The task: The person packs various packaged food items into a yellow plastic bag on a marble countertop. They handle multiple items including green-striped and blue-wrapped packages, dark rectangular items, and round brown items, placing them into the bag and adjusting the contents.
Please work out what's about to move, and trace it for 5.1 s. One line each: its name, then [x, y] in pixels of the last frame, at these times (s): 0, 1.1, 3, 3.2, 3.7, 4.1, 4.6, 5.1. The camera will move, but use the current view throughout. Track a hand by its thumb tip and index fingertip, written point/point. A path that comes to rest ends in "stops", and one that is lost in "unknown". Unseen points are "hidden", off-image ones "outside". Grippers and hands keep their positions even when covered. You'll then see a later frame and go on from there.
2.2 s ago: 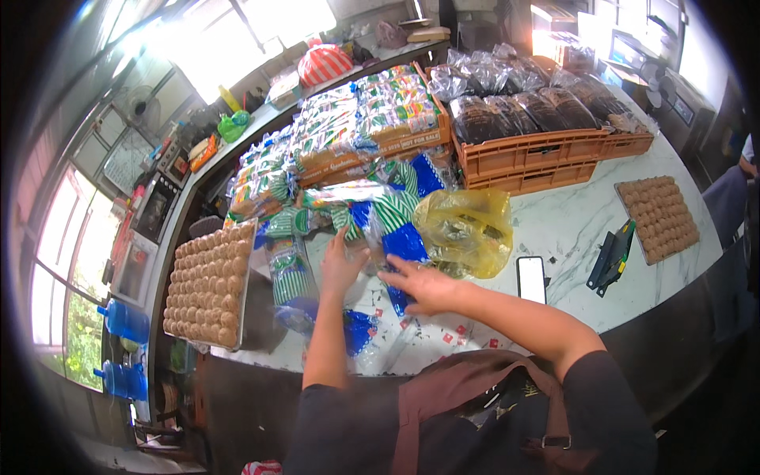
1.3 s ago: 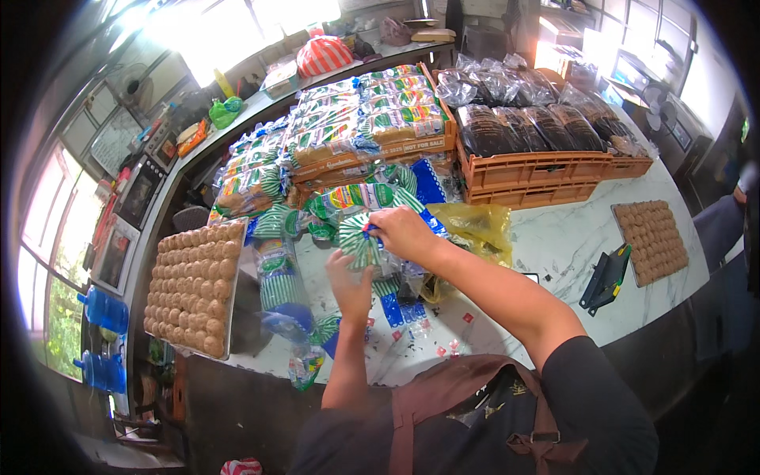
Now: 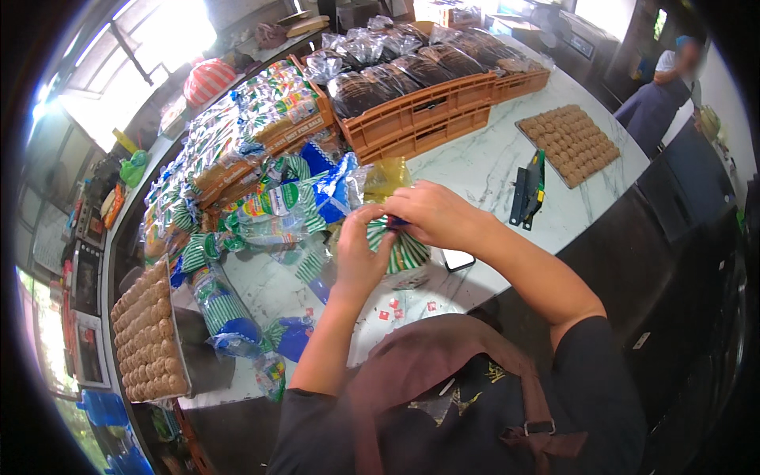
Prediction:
bread loaf in green-striped and blue wrapper: [401, 249] [402, 247] [406, 278] [409, 273] [405, 273] [377, 267] [362, 227] [371, 229]
left hand: [388, 234]/[377, 212] [385, 232]/[380, 224] [377, 291]/[373, 297] [385, 289]/[376, 288] [391, 298]/[392, 288] [315, 224]/[303, 210] [329, 281]/[323, 273] [337, 285]/[335, 280]
right hand: [403, 224]/[392, 215] [384, 229]/[385, 210] [393, 324]/[385, 315] [389, 321]/[384, 316] [402, 335]/[405, 330] [399, 269]/[382, 263] [374, 220]/[360, 206] [388, 216]/[382, 192]

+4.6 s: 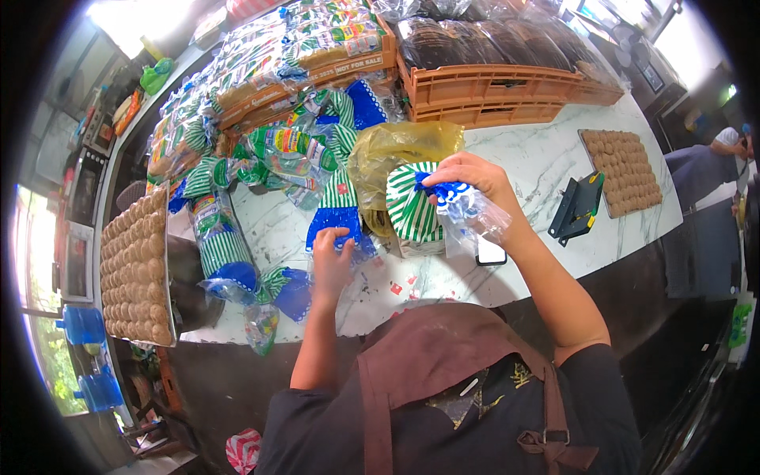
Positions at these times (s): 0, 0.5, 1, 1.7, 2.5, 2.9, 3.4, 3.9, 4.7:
black and clear plastic bread bag: hidden hidden [379, 206] [378, 208] [340, 158] [318, 138] [262, 104] [221, 73] [331, 200]
left hand: [350, 242]/[345, 232] [358, 249]/[356, 243] [366, 218]/[363, 188] [375, 208]/[363, 202] [338, 157]/[339, 157] [301, 133]/[303, 128] [203, 37]/[216, 26] [164, 3]/outside [268, 176]/[274, 141]
right hand: [436, 204]/[426, 184] [451, 202]/[450, 171] [481, 237]/[492, 206] [489, 254]/[496, 231] [465, 271]/[468, 252] [457, 280]/[457, 264] [465, 274]/[464, 257] [530, 253]/[535, 234] [407, 74]/[391, 93]

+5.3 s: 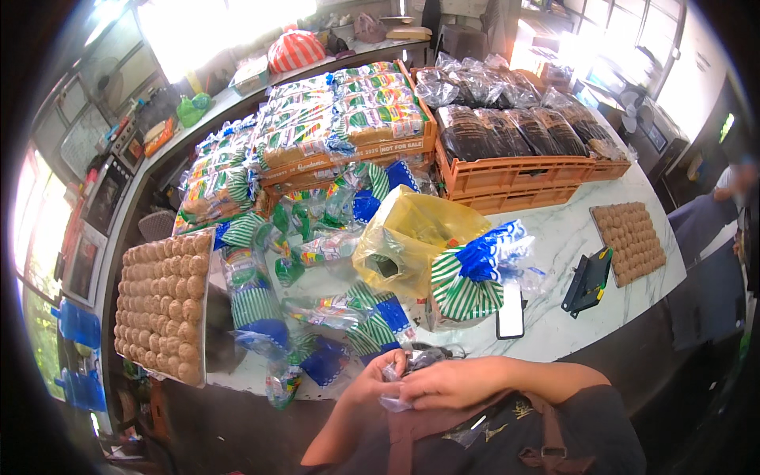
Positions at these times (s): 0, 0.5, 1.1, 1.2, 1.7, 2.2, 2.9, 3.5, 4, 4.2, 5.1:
yellow plastic bag: [411, 241] [411, 241] [433, 228] [448, 218] [491, 239] [470, 229] [476, 243] [484, 233] [468, 263] [469, 226] [457, 227]
black and clear plastic bread bag: [418, 360] [409, 365] [405, 213] [434, 213] [486, 254] hidden hidden hidden hidden hidden hidden
stack of flat black bread bags: hidden hidden hidden hidden [416, 228] [429, 231] [428, 254] [432, 236] [447, 184] [454, 228] [449, 222]
left hand: [399, 389]/[397, 365] [378, 382]/[386, 367] [412, 218]/[417, 205] [439, 210]/[443, 198] [494, 236]/[495, 227] [427, 259]/[423, 239] [412, 275]/[402, 250] [410, 260]/[408, 243] [434, 213]/[436, 203] [445, 233]/[459, 225] [445, 237]/[438, 226]
right hand: [424, 415]/[413, 409] [544, 184]/[538, 183] [444, 214]/[412, 207] [469, 203]/[455, 199] [521, 212]/[520, 206] [498, 248]/[486, 235] [481, 277]/[474, 256] [479, 257]/[469, 241] [459, 232]/[452, 231] [491, 209]/[487, 212] [482, 237]/[479, 222]

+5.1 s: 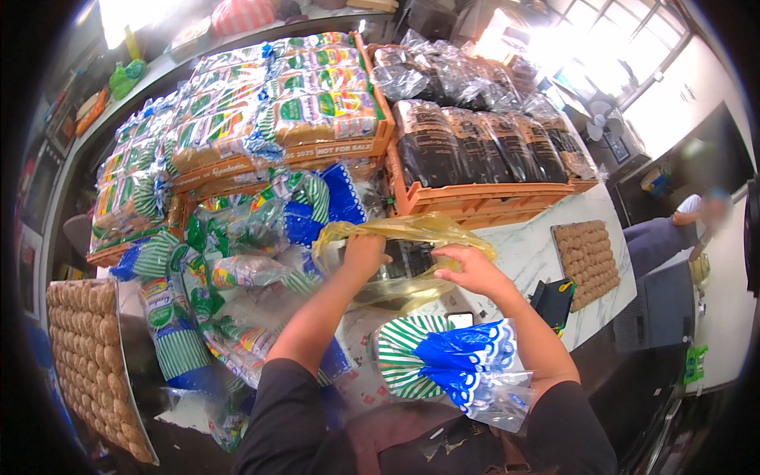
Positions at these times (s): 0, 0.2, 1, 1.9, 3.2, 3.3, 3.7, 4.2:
black and clear plastic bread bag: hidden hidden [418, 257] [399, 266] [467, 462] [478, 458] [531, 460] [581, 445]
left hand: [389, 259]/[382, 245] [403, 253]/[394, 249] [412, 236]/[416, 224] [409, 247]/[404, 245] [475, 435]/[474, 430] [505, 428]/[506, 424] [554, 445]/[557, 433] [482, 466]/[484, 458]
right hand: [438, 277]/[435, 255] [441, 279]/[438, 257] [440, 247]/[443, 253] [401, 261]/[404, 252] [498, 432]/[495, 395] [488, 450]/[489, 403] [546, 446]/[539, 437] [627, 433]/[631, 426]

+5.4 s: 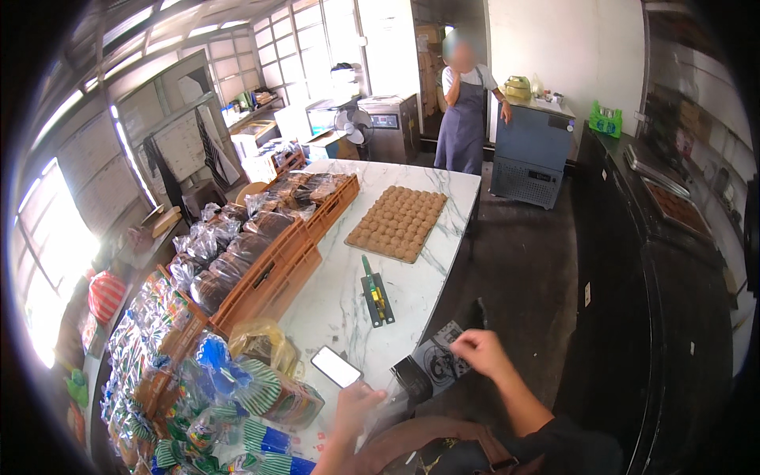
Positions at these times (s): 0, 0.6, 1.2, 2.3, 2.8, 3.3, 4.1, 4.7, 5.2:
black and clear plastic bread bag: [427, 368] [415, 392] [399, 406] [394, 407] [392, 413] [385, 411] [393, 404] stops
left hand: [382, 391]/[370, 399] [394, 406]/[398, 409] [391, 409]/[391, 412] [393, 409]/[390, 410] [393, 404]/[391, 410] [371, 402]/[373, 407] [383, 402]/[387, 401] [393, 403]/[393, 403] [386, 401]/[385, 403]
right hand: [452, 350]/[456, 346] [398, 383]/[405, 387] [392, 390]/[400, 391] [385, 402]/[389, 404] [393, 399]/[392, 401] [396, 399]/[399, 401] [392, 383]/[391, 381] [393, 398]/[398, 395] [393, 403]/[400, 392]

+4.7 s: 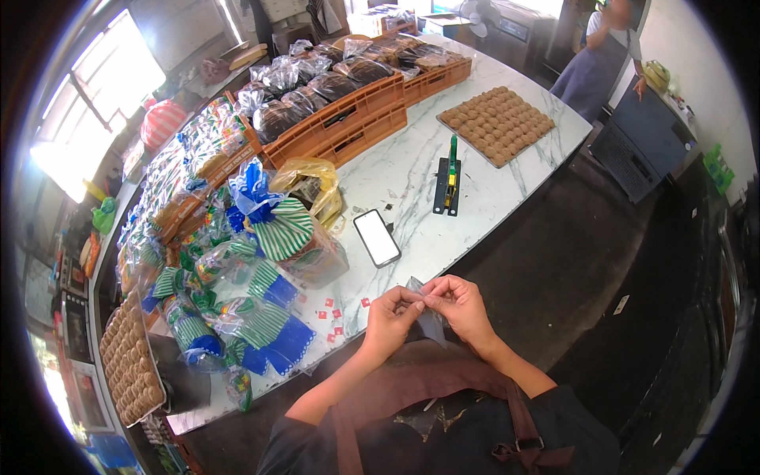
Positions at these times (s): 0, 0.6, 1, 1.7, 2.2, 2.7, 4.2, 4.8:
black and clear plastic bread bag: [425, 313] [423, 310] [432, 304] [435, 295] [426, 304] [425, 304] [497, 324] [459, 315]
left hand: [422, 304]/[421, 303] [416, 298]/[414, 299] [396, 283]/[396, 279] [402, 291]/[399, 288] [409, 277]/[410, 291] [412, 282]/[411, 289] [403, 257]/[383, 222] [449, 322]/[458, 308]
right hand: [425, 298]/[431, 297] [422, 304]/[435, 295] [446, 294]/[457, 280] [476, 280]/[481, 269] [447, 299]/[442, 289] [451, 305]/[443, 300] [511, 337]/[511, 339] [462, 318]/[465, 312]

